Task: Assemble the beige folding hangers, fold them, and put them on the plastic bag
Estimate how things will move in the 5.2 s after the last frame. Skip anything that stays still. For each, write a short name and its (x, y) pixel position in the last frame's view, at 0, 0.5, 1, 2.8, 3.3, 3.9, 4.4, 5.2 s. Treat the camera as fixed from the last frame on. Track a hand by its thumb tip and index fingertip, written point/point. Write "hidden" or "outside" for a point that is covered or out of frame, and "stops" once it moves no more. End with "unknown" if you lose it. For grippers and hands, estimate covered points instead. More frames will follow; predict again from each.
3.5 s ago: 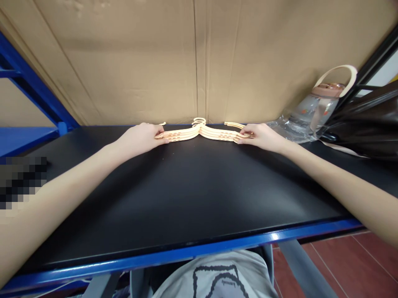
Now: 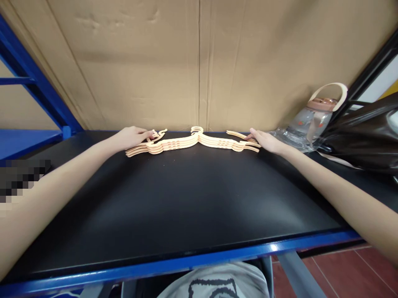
beige hanger hook: (154, 137) (155, 135) (148, 129) (195, 181) (229, 135) (223, 140) (223, 142) (223, 145)
beige hanger arm: (239, 136) (239, 135) (241, 126) (205, 164) (221, 167) (221, 167) (221, 167) (214, 175)
beige hanger arm: (239, 133) (239, 133) (241, 124) (204, 160) (221, 162) stops
beige notched hanger end piece: hidden hidden (154, 121) (203, 173) (203, 173) (203, 173) (206, 170) (144, 172)
beige notched hanger end piece: (162, 132) (162, 132) (162, 132) (168, 132) (196, 127) (210, 181) (203, 178) hidden
left hand: (156, 133)/(153, 141) (157, 140)/(152, 138) (153, 123)/(151, 123) (165, 136)/(162, 136) (186, 132)/(183, 136) (206, 181)/(208, 171) (196, 177)/(198, 180) (197, 170)/(198, 169)
right hand: (250, 130)/(244, 142) (244, 138)/(244, 140) (246, 129)/(247, 132) (210, 170)/(211, 172) (225, 147)/(226, 147) (227, 144)/(231, 150) (225, 148)/(226, 152) (224, 152)/(225, 151)

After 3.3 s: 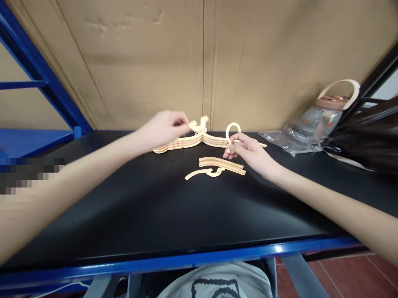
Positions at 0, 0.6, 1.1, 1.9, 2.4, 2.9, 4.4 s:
beige hanger hook: (233, 134) (227, 140) (227, 141) (226, 144) (226, 145) (224, 148) (217, 155)
beige hanger arm: (223, 166) (223, 166) (223, 166) (217, 175) (213, 179) (209, 193) (205, 184)
beige notched hanger end piece: (206, 172) (206, 172) (209, 170) (149, 170) (158, 169) stops
beige notched hanger end piece: (199, 127) (213, 180) (206, 178) hidden hidden (173, 167) (173, 167)
left hand: (189, 132)/(186, 136) (209, 181)/(211, 170) (199, 176)/(201, 179) (200, 169)/(202, 168) (199, 164)/(203, 167) (206, 163)/(204, 159) (215, 187)/(210, 180)
right hand: (228, 147)/(230, 146) (230, 143)/(234, 150) (228, 147)/(229, 151) (227, 151)/(228, 151) (227, 151)/(229, 151) (225, 154)/(227, 154) (230, 160)/(214, 165)

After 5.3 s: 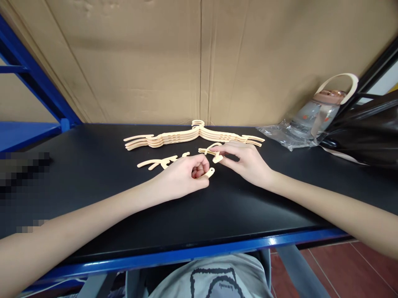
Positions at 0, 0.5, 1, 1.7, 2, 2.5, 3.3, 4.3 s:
beige hanger hook: (215, 151) (225, 143) (220, 151) (218, 154) (216, 156) (214, 157) stops
beige hanger arm: (206, 175) (203, 178) (209, 172) (174, 182) (177, 179) (178, 179) (179, 177) (179, 175)
left hand: (208, 181)/(203, 177) (214, 183)/(203, 177) (217, 172)/(205, 180) (216, 173)/(202, 170) (211, 161)/(196, 173) (210, 160)/(197, 174) (209, 157)/(193, 169) (212, 156)/(193, 169)
right hand: (218, 158)/(209, 154) (226, 145)/(221, 150) (222, 156)/(218, 158) (222, 159)/(217, 161) (221, 159)/(218, 164) (220, 159)/(218, 165) (217, 159)/(216, 163) (214, 160)/(215, 168)

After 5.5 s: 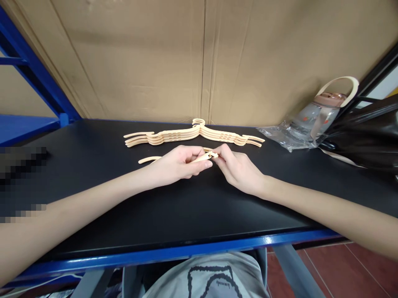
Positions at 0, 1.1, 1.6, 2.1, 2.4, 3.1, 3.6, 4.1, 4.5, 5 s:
beige hanger hook: (214, 155) (214, 162) (215, 167) (208, 192) (217, 160) (213, 143) (227, 144) (224, 147) (223, 148) (222, 153)
beige hanger arm: (197, 161) (197, 163) (202, 168) (194, 162) (204, 161) (191, 153) (198, 160) (205, 162) (205, 166) (206, 172)
left hand: (213, 163)/(194, 164) (214, 169)/(195, 170) (215, 176)/(197, 173) (215, 167)/(200, 173) (212, 161)/(199, 173) (212, 161)/(202, 167) (208, 160)/(199, 164) (212, 166)/(205, 168) (213, 168)/(205, 172) (213, 174)/(206, 175)
right hand: (215, 159)/(214, 161) (214, 164)/(218, 171) (217, 168)/(218, 175) (208, 189)/(210, 194) (218, 165)/(217, 168) (214, 160)/(217, 157) (213, 151)/(220, 159) (217, 149)/(218, 147) (216, 154)/(215, 151) (212, 163)/(218, 159)

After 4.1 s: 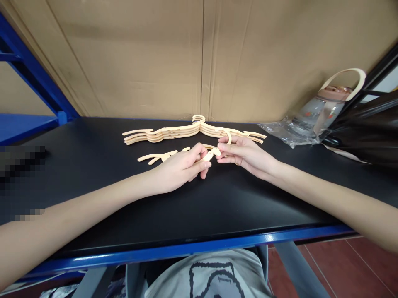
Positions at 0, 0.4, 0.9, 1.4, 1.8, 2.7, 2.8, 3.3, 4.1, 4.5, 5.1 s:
beige hanger hook: (225, 143) (223, 144) (223, 149) (221, 146) (206, 136) (202, 134) (202, 134) (203, 142) (209, 149) (211, 151) (211, 153)
beige hanger arm: (205, 159) (205, 163) (206, 169) (201, 169) (192, 157) (191, 158) (190, 159) (187, 164) (184, 170) stops
beige hanger arm: (210, 147) (210, 147) (210, 147) (210, 147) (218, 153) (215, 154) (214, 158) (218, 158) (222, 159) (223, 161) (226, 163)
left hand: (212, 162)/(205, 165) (213, 165)/(205, 169) (213, 171)/(206, 172) (208, 169)/(206, 166) (203, 156)/(199, 164) (201, 149)/(197, 160) (200, 148)/(198, 161) (201, 151)/(204, 161) (207, 157)/(213, 165) (207, 161)/(212, 170) (209, 164)/(212, 172)
right hand: (218, 145)/(219, 144) (216, 150)/(215, 147) (213, 160)/(219, 155) (214, 153)/(212, 149) (219, 151)/(218, 147) (212, 158)/(213, 156) (212, 162)/(212, 162) (214, 162)/(211, 156) (216, 165)/(219, 164) (215, 169)/(217, 168) (215, 173)/(219, 170)

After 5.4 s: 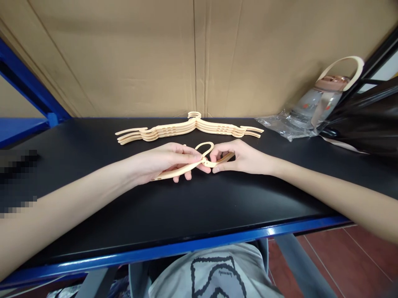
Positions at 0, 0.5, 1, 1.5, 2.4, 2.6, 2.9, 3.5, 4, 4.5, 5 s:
beige hanger hook: (207, 148) (208, 146) (206, 143) (205, 139) (212, 132) (215, 137) (215, 140) (212, 139) (216, 139) (215, 139) (218, 140)
beige hanger arm: (181, 171) (178, 173) (178, 173) (183, 168) (192, 162) (201, 158) (195, 162) (193, 161) (199, 169) (191, 172) (189, 160)
beige hanger arm: (224, 159) (222, 162) (221, 162) (219, 161) (224, 151) (228, 152) (239, 152) (254, 155) (253, 155) (246, 154) (248, 154)
beige notched hanger end piece: (142, 155) (142, 155) (142, 155) (142, 155) (142, 155) (142, 155) (142, 155) (167, 159) (184, 162) (181, 156) (174, 157)
left hand: (206, 163)/(207, 168) (206, 164)/(201, 169) (205, 164)/(200, 168) (206, 162)/(200, 163) (201, 155)/(203, 151) (197, 160)/(202, 160) (171, 136)/(172, 139) (168, 158)/(169, 165) (178, 164)/(179, 167) (183, 158)/(178, 164) (177, 162)/(171, 167)
right hand: (213, 172)/(215, 167) (210, 173)/(214, 169) (209, 172)/(212, 169) (208, 167)/(212, 165) (217, 155)/(206, 147) (218, 153)/(211, 148) (220, 151)/(218, 151) (211, 161)/(204, 151) (205, 176)/(197, 162) (191, 175)/(197, 172) (192, 161)/(190, 162)

